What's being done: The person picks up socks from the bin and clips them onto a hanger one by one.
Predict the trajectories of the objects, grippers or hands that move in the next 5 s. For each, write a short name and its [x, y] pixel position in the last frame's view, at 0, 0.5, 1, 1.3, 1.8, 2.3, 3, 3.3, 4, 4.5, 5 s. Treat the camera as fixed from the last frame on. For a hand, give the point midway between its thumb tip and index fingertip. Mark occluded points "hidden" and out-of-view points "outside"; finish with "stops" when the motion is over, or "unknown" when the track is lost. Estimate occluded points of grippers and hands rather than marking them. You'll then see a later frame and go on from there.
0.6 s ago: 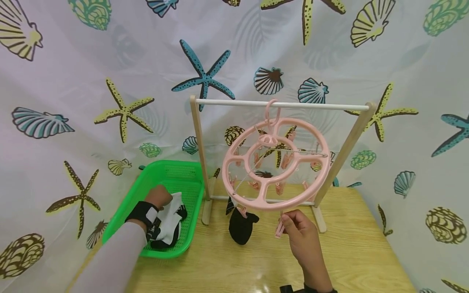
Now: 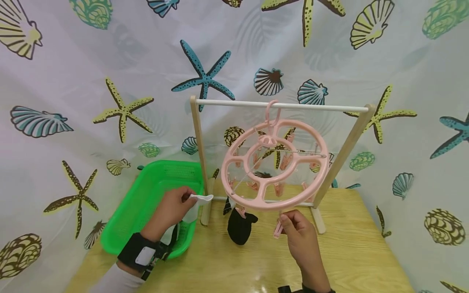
white sock: [193, 208] [223, 239] [254, 260] [262, 257] [262, 253] [263, 255] [259, 253] [258, 255] [265, 251] [239, 229] [239, 229]
left hand: [199, 195] [226, 220] [259, 238] [267, 233] [268, 227] [267, 227] [257, 214] [265, 205] [267, 204] [263, 202] [256, 197]
right hand: [278, 212] [278, 213] [277, 214] [277, 215] [275, 215] [274, 214] [272, 212] [272, 213] [271, 211] [278, 211] [291, 212]

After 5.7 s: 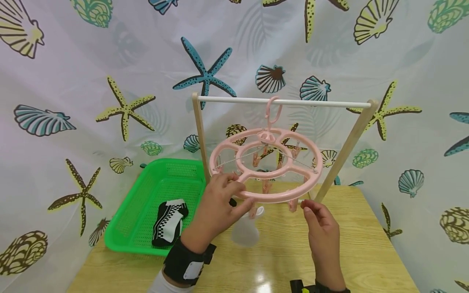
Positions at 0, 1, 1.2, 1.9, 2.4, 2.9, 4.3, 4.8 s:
left hand: [250, 194] [241, 195] [240, 195] [235, 190] [234, 187] [231, 187] [187, 187] [178, 206]
right hand: [302, 200] [285, 197] [285, 196] [282, 197] [278, 203] stops

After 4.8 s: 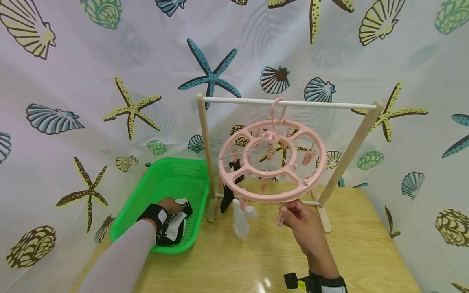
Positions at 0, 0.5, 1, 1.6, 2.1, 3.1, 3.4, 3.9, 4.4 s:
black and white checkered sock: [177, 219] [178, 219] [186, 209] [192, 206] [209, 211] [266, 233] stops
left hand: [182, 205] [183, 202] [192, 185] [196, 186] [211, 203] [267, 224] [272, 221] [273, 218] [268, 215]

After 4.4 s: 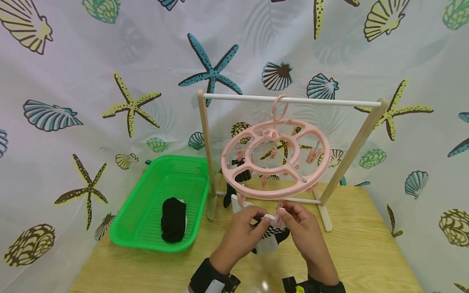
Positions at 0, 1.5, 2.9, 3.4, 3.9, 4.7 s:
black and white checkered sock: [271, 234] [271, 233] [252, 222] stops
left hand: [269, 214] [263, 192] [251, 186] [247, 184] [245, 182] [239, 180]
right hand: [278, 202] [278, 201] [312, 198] [298, 194] [297, 194] [290, 199]

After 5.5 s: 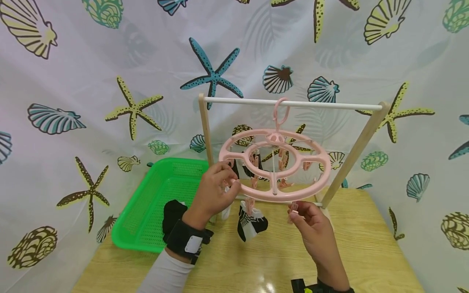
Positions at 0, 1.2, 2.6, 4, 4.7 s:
black sock: [173, 218] [173, 218] [179, 223] [239, 218] [271, 237]
left hand: [239, 180] [227, 177] [178, 204] [243, 202] [272, 221]

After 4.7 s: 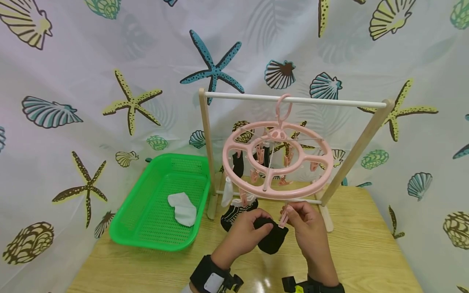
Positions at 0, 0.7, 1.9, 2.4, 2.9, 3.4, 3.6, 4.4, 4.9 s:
black sock: [272, 236] [276, 232] [277, 238] [279, 237] [278, 234] [265, 221] stops
left hand: [272, 219] [276, 214] [274, 188] [271, 190] [271, 189] [267, 187] [266, 186] [260, 187] [253, 185]
right hand: [285, 203] [282, 201] [282, 201] [281, 200] [280, 200] [288, 203] [294, 206] [318, 194] [304, 191]

